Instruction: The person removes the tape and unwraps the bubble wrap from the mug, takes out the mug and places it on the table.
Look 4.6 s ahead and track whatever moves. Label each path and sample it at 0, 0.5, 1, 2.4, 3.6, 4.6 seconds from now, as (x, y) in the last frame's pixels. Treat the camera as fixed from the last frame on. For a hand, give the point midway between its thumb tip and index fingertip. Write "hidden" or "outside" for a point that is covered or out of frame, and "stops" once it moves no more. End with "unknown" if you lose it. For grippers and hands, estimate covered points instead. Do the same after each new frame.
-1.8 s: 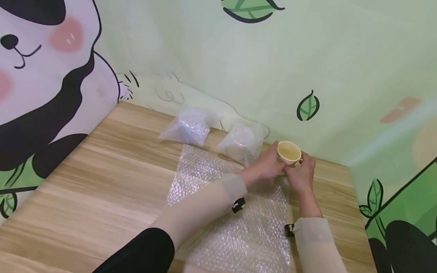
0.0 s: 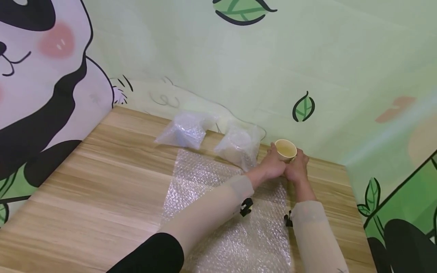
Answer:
cream mug in bubble wrap: (239, 145) (239, 145) (239, 145) (241, 147) (245, 144) (240, 165)
left hand: (270, 152) (271, 153) (267, 144) (226, 134) (228, 132) (224, 151)
right hand: (279, 154) (282, 151) (276, 147) (249, 141) (252, 139) (248, 156)

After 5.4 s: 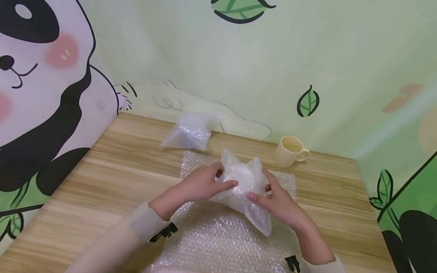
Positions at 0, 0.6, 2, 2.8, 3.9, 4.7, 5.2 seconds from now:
cream mug in bubble wrap: (242, 186) (242, 197) (245, 201) (249, 202) stops
left hand: (227, 178) (227, 189) (234, 195) (245, 194) (244, 191) (246, 189) (247, 193)
right hand: (251, 176) (251, 187) (245, 190) stops

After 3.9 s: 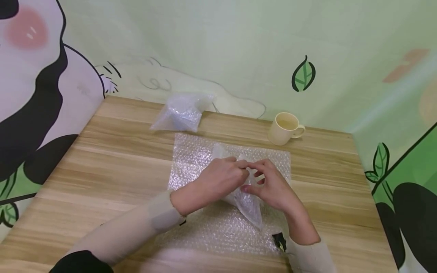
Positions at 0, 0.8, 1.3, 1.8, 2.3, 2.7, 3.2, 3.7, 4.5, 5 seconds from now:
left hand: (237, 174) (239, 172) (241, 175) (243, 179) (243, 177) (241, 175) (241, 173) (243, 172) stops

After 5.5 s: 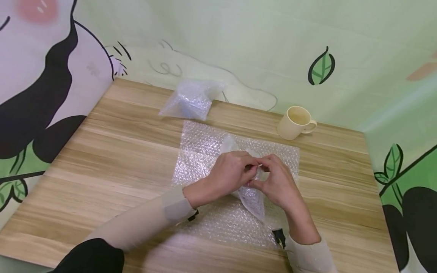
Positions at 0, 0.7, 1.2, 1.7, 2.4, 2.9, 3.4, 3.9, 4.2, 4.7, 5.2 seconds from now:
cream mug in bubble wrap: (246, 180) (245, 180) (245, 180) (243, 178) (240, 176) (236, 175) (235, 175) stops
left hand: (252, 162) (251, 164) (251, 162) (248, 159) (239, 149) (230, 143) (221, 138) (214, 135) (211, 133) (205, 134) (201, 133)

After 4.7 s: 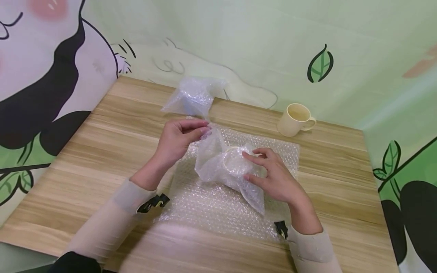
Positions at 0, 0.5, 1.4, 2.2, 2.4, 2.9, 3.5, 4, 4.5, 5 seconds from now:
left hand: (207, 128) (203, 128) (190, 128) (179, 134) (176, 138) (188, 151) (220, 158) (232, 158) (234, 160) (237, 159)

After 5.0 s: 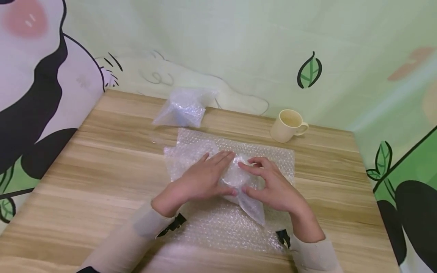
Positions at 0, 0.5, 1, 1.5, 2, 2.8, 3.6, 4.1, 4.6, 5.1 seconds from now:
right hand: (236, 174) (236, 174) (242, 172) (254, 165) (266, 161) (279, 162) (261, 176) (263, 181) (263, 186) (260, 186)

